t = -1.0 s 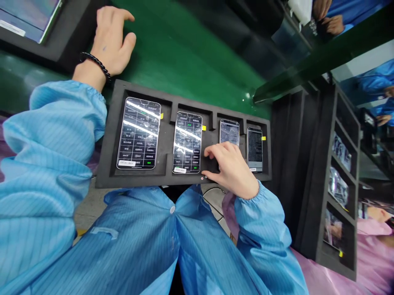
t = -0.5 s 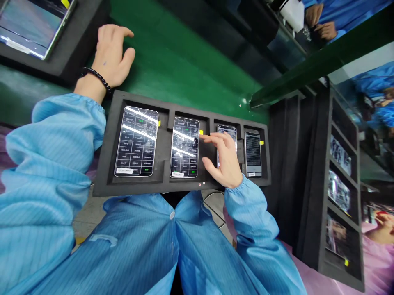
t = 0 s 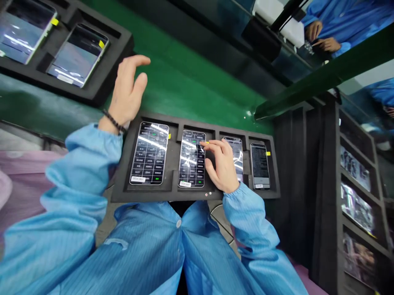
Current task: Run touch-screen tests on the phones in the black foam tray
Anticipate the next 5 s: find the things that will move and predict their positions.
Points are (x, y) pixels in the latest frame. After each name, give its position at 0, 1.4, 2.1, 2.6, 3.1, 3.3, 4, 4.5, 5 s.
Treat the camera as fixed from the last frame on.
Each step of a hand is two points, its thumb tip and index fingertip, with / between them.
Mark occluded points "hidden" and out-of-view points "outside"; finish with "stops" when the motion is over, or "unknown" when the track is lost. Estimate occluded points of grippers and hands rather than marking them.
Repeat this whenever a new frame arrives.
left hand: (143, 74)/(147, 62) (128, 168)/(133, 145) (123, 179)/(126, 160) (120, 203)/(130, 182) (127, 203)/(133, 173) (127, 202)/(135, 173) (127, 201)/(128, 173) (127, 202)/(126, 173) (124, 202)/(126, 169)

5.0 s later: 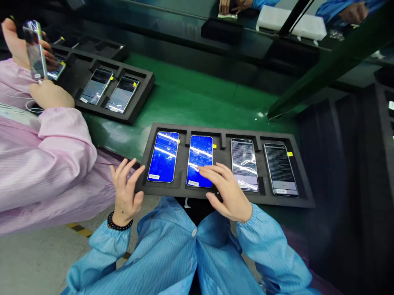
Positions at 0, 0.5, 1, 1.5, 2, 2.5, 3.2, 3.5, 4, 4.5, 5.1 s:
smartphone with protective film: (200, 161) (200, 161) (200, 161) (200, 161) (200, 161) (200, 161) (202, 160) (210, 172) (215, 216) (221, 218) (224, 235)
left hand: (140, 192)/(143, 165) (147, 168)/(160, 152) (144, 192)/(152, 171) (142, 195)/(151, 174) (148, 173)/(159, 153) (208, 147)/(204, 140) (206, 152)/(206, 144) (215, 170)/(210, 150) (230, 213)/(224, 183) (231, 215)/(229, 191) (235, 224)/(233, 201)
right hand: (209, 191)/(198, 172) (207, 175)/(199, 168) (200, 194)/(190, 178) (203, 189)/(196, 170) (223, 146)/(217, 140) (214, 143)/(213, 145) (211, 165)/(209, 167) (234, 199)/(228, 198) (251, 269)/(235, 253) (248, 213)/(239, 212) (245, 185)/(243, 195)

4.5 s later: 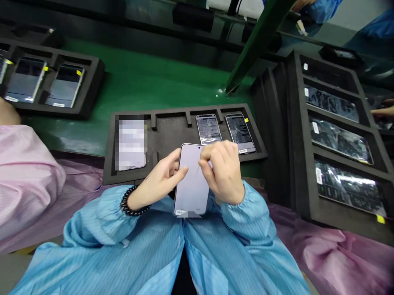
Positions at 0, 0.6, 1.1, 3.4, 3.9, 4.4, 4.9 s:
smartphone with protective film: (193, 180) (198, 193) (196, 193) (195, 184) (196, 188) (167, 151) (178, 140)
left hand: (196, 170)/(196, 156) (200, 176)/(202, 164) (195, 179)/(199, 162) (197, 167)/(199, 158) (196, 170)/(197, 165) (163, 138)/(164, 134) (156, 124)/(158, 127)
right hand: (203, 160)/(201, 166) (202, 143)/(204, 153) (199, 144)/(201, 154) (192, 134)/(197, 149) (193, 133)/(200, 150) (237, 123)/(226, 139) (233, 134)/(228, 144)

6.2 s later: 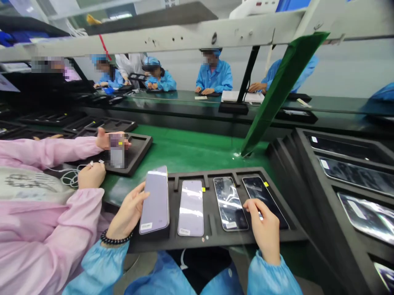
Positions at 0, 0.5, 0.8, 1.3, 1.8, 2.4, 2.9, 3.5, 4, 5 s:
smartphone with protective film: (155, 201) (206, 260) (209, 273) (209, 283) (207, 280) (211, 264) (212, 267) (214, 264) (178, 231) (158, 206)
left hand: (156, 196)/(154, 182) (197, 251)/(187, 209) (198, 265)/(190, 220) (198, 276)/(192, 227) (198, 270)/(190, 223) (210, 253)/(203, 216) (213, 258)/(206, 219) (213, 253)/(206, 218) (174, 228)/(172, 199) (132, 257)/(145, 232)
right hand: (249, 202)/(245, 210) (226, 233)/(231, 253) outside outside outside (213, 208)/(214, 225) (213, 207)/(215, 224) (214, 210)/(217, 225) (244, 213)/(237, 219) (185, 240)/(183, 233)

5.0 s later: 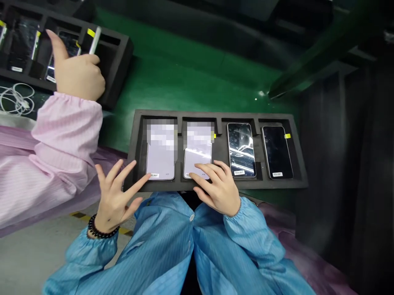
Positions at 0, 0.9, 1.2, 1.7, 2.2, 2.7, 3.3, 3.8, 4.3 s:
left hand: (139, 192)/(149, 176) (145, 195)/(153, 173) (145, 196)/(153, 174) (144, 197)/(148, 172) (143, 198)/(148, 172) (142, 197)/(146, 172) (153, 168)/(162, 144) (162, 166)/(170, 148) (168, 188)/(169, 160)
right hand: (195, 184)/(191, 177) (191, 187)/(188, 174) (191, 187)/(189, 174) (191, 188)/(188, 171) (192, 188)/(189, 169) (192, 188)/(188, 168) (217, 164)/(209, 156) (211, 157)/(208, 149) (292, 155)/(301, 143)

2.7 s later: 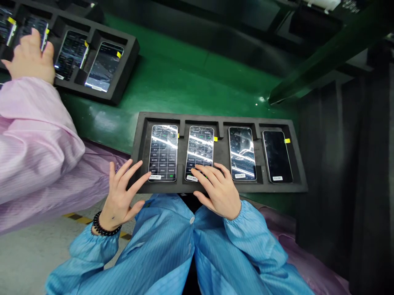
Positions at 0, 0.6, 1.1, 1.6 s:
left hand: (143, 198)/(148, 173) (156, 170)/(165, 145) (164, 168)/(172, 150) (169, 190)/(172, 162)
right hand: (194, 190)/(190, 171) (219, 167)/(211, 159) (212, 160)/(209, 151) (291, 160)/(300, 148)

